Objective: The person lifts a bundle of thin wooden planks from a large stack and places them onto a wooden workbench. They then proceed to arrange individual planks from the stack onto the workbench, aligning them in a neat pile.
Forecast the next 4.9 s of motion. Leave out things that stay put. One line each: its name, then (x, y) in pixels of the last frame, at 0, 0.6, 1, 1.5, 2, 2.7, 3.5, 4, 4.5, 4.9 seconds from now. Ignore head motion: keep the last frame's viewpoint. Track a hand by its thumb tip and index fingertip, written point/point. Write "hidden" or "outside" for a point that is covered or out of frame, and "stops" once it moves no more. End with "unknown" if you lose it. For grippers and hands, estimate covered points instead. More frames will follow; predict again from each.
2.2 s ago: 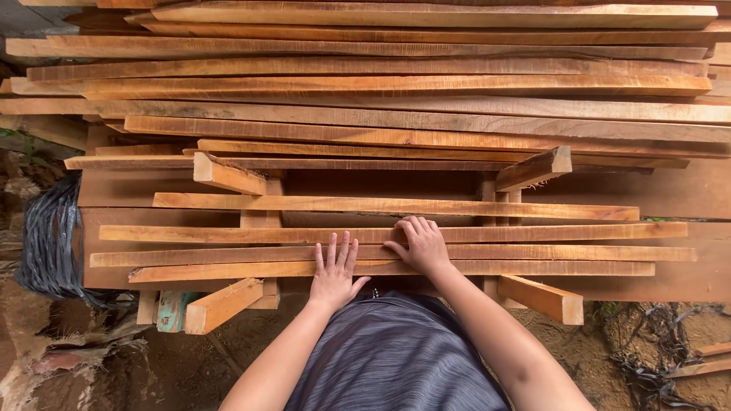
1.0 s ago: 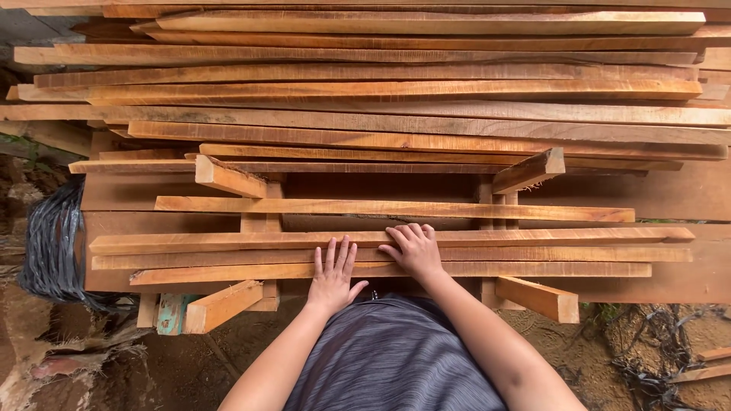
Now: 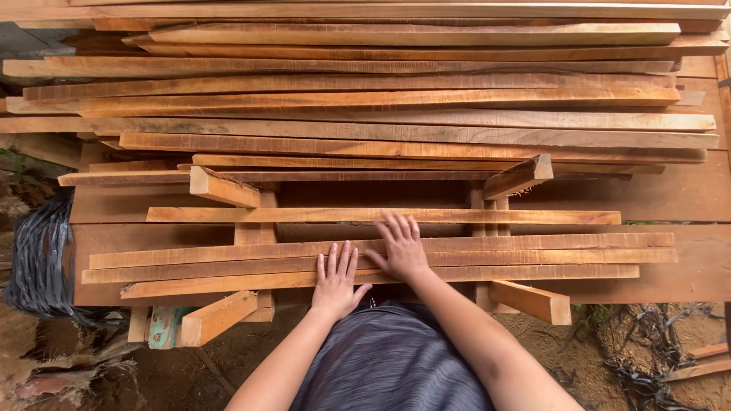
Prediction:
left hand: (370, 287)/(356, 250) (372, 286)/(358, 250) (371, 286)/(359, 248) (370, 285)/(359, 248) (359, 285)/(350, 237) (360, 289)/(349, 239) (359, 289)/(351, 234) stops
right hand: (364, 252)/(376, 222) (369, 233)/(387, 230) (368, 240)/(391, 232) (376, 228)/(381, 214) (365, 237)/(387, 229) (370, 235)/(387, 224) (358, 241)/(384, 234) (351, 230)/(388, 229) stops

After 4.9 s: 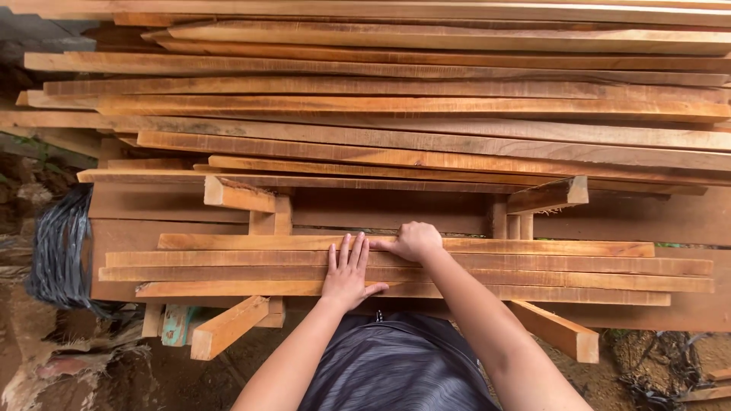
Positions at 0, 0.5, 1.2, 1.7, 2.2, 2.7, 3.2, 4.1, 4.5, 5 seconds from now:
long plank with dark saw marks: (368, 184) (368, 184) (368, 184) (368, 184) (368, 184) (365, 185) (358, 180) (401, 192) (399, 267) (392, 265)
left hand: (386, 290)/(365, 243) (387, 291)/(367, 231) (386, 270)/(363, 247) (387, 267)/(372, 242) (387, 240)/(374, 225) (327, 174)/(318, 195) (329, 160)/(322, 175) (313, 173)/(329, 168) (333, 258)/(345, 256) (343, 290)/(340, 280)
right hand: (371, 247)/(406, 245) (373, 247)/(403, 246) (375, 245)/(404, 249) (377, 241)/(403, 246) (397, 212)/(405, 214) (438, 176)/(448, 198) (448, 169)/(450, 194) (531, 203)/(526, 187) (474, 266)/(471, 258) (445, 296)/(448, 296)

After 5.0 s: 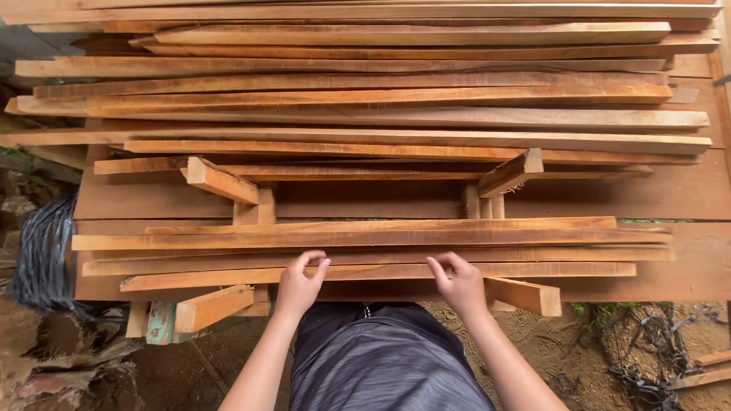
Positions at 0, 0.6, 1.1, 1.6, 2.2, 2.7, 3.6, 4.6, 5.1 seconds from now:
long plank with dark saw marks: (375, 239) (377, 252) (373, 264) (381, 260) (377, 259) (369, 262) (364, 271) (382, 273) (376, 272)
left hand: (329, 263)/(326, 256) (339, 270)/(327, 249) (339, 282)/(331, 257) (363, 257)/(348, 244) (386, 232)/(370, 216) (386, 240)/(373, 218) (347, 287)/(347, 266) stops
right hand: (426, 264)/(429, 264) (411, 264)/(422, 240) (411, 279)/(414, 258) (412, 277)/(418, 257) (400, 278)/(406, 258) (388, 275)/(395, 252) (370, 259)/(384, 229) (356, 255)/(385, 232) (368, 255)/(388, 219)

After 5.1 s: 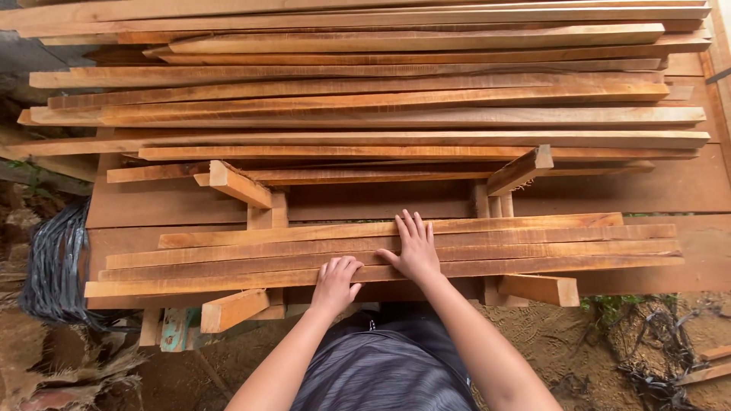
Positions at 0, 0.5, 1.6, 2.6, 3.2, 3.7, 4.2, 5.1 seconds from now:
bundle of pale thin planks: (371, 18) (371, 18) (371, 18) (371, 27) (379, 55) (365, 104) stops
bundle of long tan planks: hidden outside outside outside outside outside outside (353, 15)
left hand: (358, 288)/(360, 267) (367, 285)/(362, 268) (341, 78)/(336, 71) (323, 29)/(308, 15) (332, 58)/(312, 35) (334, 59)/(314, 28) outside (304, 6)/outside
right hand: (378, 255)/(397, 218) (389, 262)/(404, 239) (414, 81)/(423, 60) (419, 27)/(437, 6) (437, 56)/(453, 30) (447, 81)/(463, 54) outside outside

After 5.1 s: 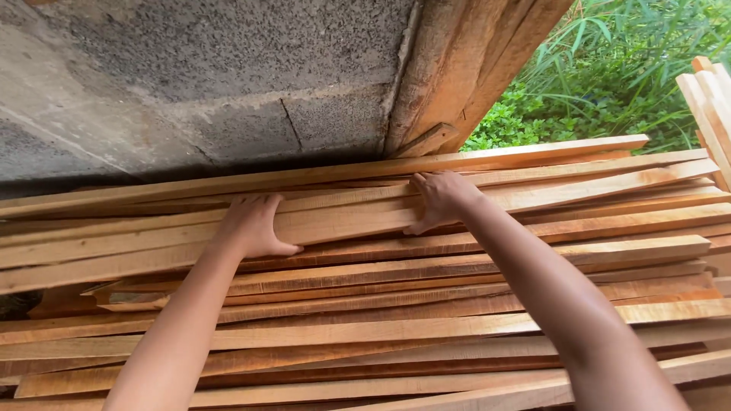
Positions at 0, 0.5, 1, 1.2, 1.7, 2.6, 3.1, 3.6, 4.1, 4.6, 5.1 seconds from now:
bundle of long tan planks: (348, 213) (373, 309) (377, 324) (377, 324) (377, 324) (377, 324) (381, 333) (386, 320) (387, 341) (374, 353) (374, 353)
long pale thin plank: (343, 172) (343, 172) (357, 174) (366, 176) (393, 251) (377, 300) (377, 311) (375, 311) (382, 332) (396, 362) outside
left hand: (295, 250)/(280, 203) (323, 305)/(310, 244) (307, 189)/(282, 172) (303, 186)/(286, 177) (303, 282)/(290, 266) (336, 366)/(304, 321) (345, 399)/(314, 343) (319, 387)/(311, 340) (308, 406)/(308, 356) outside outside
right hand: (408, 240)/(417, 184) (487, 276)/(468, 226) (445, 180)/(455, 152) (453, 173)/(458, 156) (498, 265)/(508, 241) (454, 344)/(472, 310) (442, 390)/(454, 337) (470, 376)/(461, 319) (471, 388)/(467, 349) outside/(503, 398) outside

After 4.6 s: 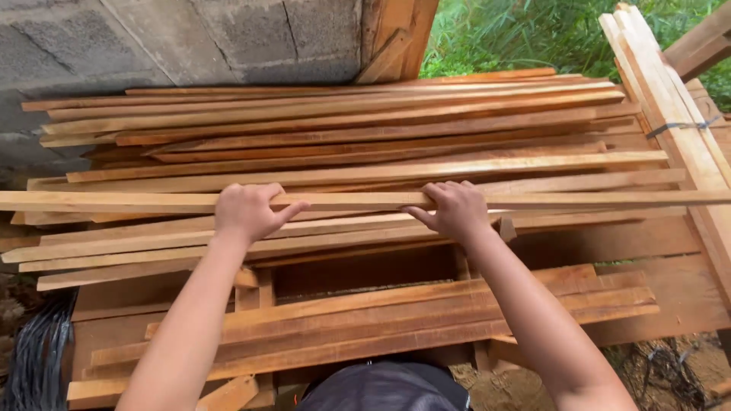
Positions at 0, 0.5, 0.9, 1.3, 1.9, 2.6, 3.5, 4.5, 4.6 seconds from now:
long pale thin plank: (356, 201) (355, 304) (352, 311) (350, 311) (351, 311) (360, 338) (361, 347) (358, 337) (358, 341)
left hand: (303, 207)/(273, 202) (307, 320)/(288, 313) (316, 325)/(303, 309) (320, 340)/(300, 307) (319, 339)/(297, 307) (321, 354)/(314, 336) (341, 373)/(327, 336) (346, 371)/(334, 337) (345, 372)/(334, 338)
right hand: (412, 210)/(426, 195) (407, 304)/(423, 294) (401, 317)/(407, 298) (392, 319)/(404, 295) (391, 315)/(400, 296) (411, 342)/(413, 323) (390, 353)/(395, 332) (373, 347)/(377, 333) (372, 349)/(377, 337)

